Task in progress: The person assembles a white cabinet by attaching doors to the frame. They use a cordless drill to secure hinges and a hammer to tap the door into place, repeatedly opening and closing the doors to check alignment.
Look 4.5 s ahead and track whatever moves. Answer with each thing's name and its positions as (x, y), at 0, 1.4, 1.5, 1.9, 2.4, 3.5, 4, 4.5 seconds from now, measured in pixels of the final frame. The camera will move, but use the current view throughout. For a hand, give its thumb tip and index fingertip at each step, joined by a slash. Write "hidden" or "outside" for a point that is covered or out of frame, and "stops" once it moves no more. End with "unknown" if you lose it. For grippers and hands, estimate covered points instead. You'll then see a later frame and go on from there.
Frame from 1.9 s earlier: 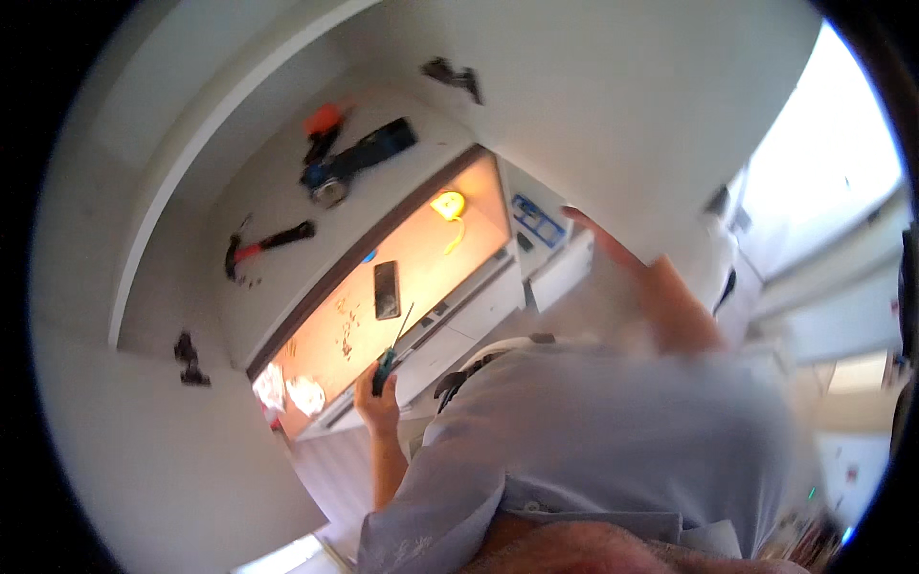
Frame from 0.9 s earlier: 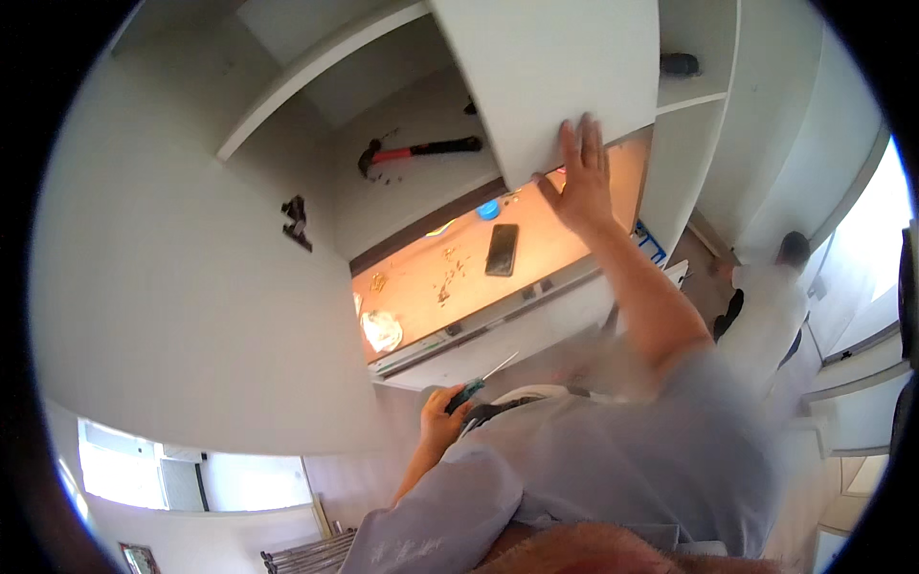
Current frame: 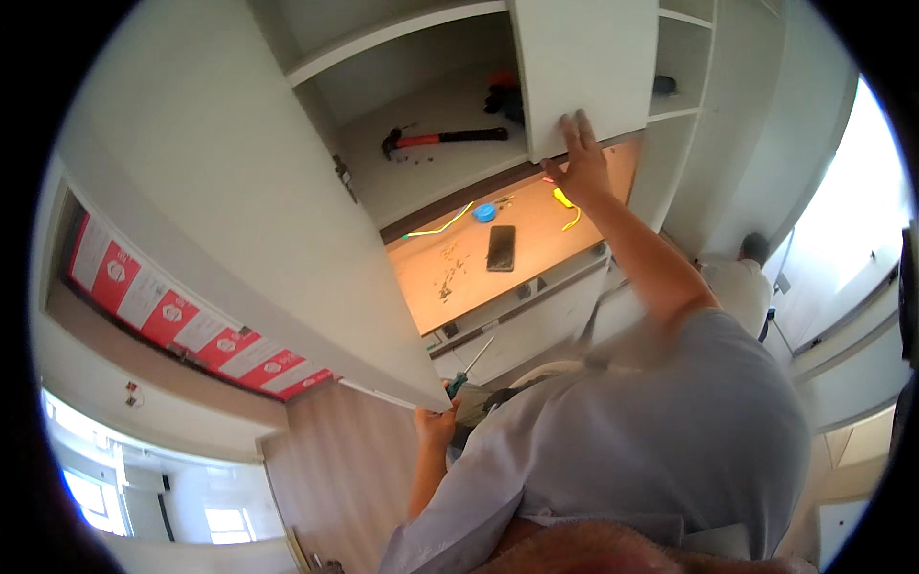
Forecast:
teal-handled screwdriver: (461, 377) (457, 387) (458, 382) (458, 391) (459, 400) (476, 351) (479, 197) (490, 123)
white cabinet door with small sticker: (589, 60) outside stops
plain white cabinet door: (215, 194) outside outside outside (361, 69) (361, 69) outside outside
left hand: (459, 399)/(446, 384) (468, 399)/(463, 385) (469, 395)/(464, 381) (463, 381)/(456, 367) (460, 415)/(451, 399) (474, 368)/(466, 351) (486, 217)/(469, 201) (496, 139)/(474, 119)
right hand: (548, 161)/(565, 116) (540, 189)/(550, 133) (543, 157)/(543, 110) (506, 132)/(503, 90) (512, 186)/(522, 141) (521, 89)/(524, 42) outside outside

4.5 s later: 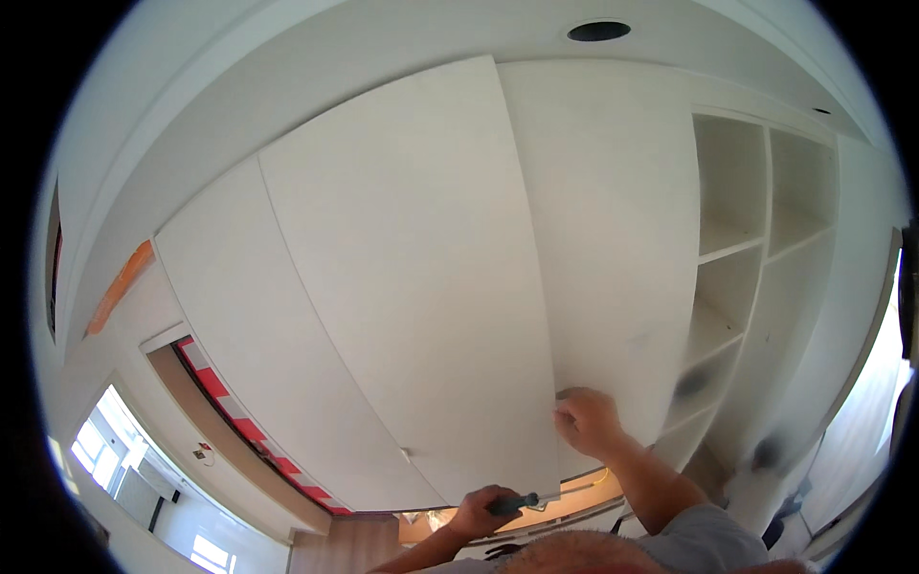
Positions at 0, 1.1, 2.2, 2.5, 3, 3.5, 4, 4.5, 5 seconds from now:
teal-handled screwdriver: (521, 501) hidden hidden hidden (588, 481) (608, 360) (588, 186) (595, 147) (595, 145)
white cabinet door with small sticker: (615, 265) (615, 265) (619, 261) (644, 269) (758, 273) (784, 263) stops
plain white cabinet door: (424, 287) (262, 356) (300, 391) stops
left hand: (520, 513)/(514, 495) (430, 557)/(418, 548) outside outside (579, 496)/(579, 484) (592, 381)/(588, 348) (579, 198)/(562, 178) (588, 156)/(572, 139) (588, 154)/(572, 139)
right hand: (556, 414)/(567, 416) outside/(456, 561) (557, 423)/(554, 399) (596, 475)/(596, 455) (703, 490)/(706, 488) (788, 403)/(819, 381) (788, 396)/(810, 379) stops

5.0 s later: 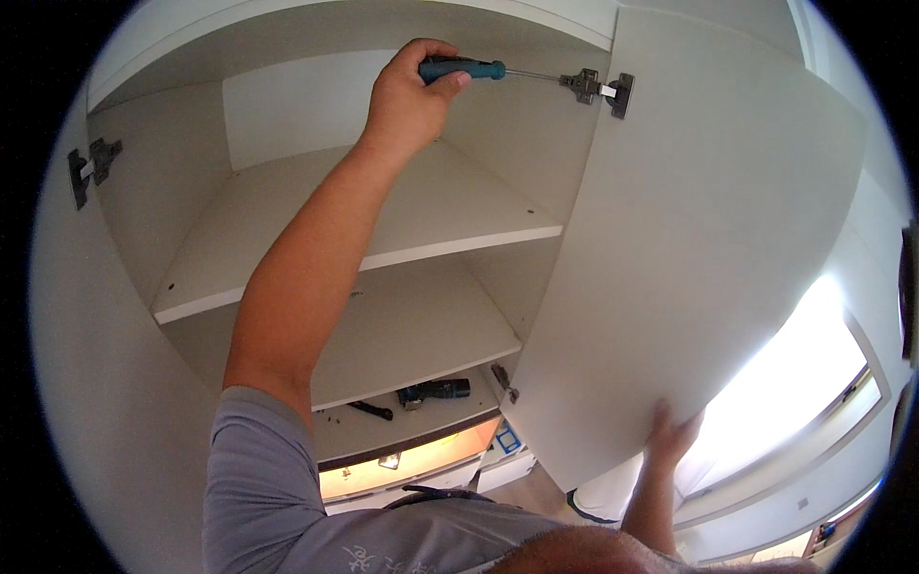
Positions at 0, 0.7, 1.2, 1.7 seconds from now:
left hand: (465, 78)/(450, 57) (471, 84)/(469, 53) (476, 65)/(444, 72) (471, 60)/(444, 97)

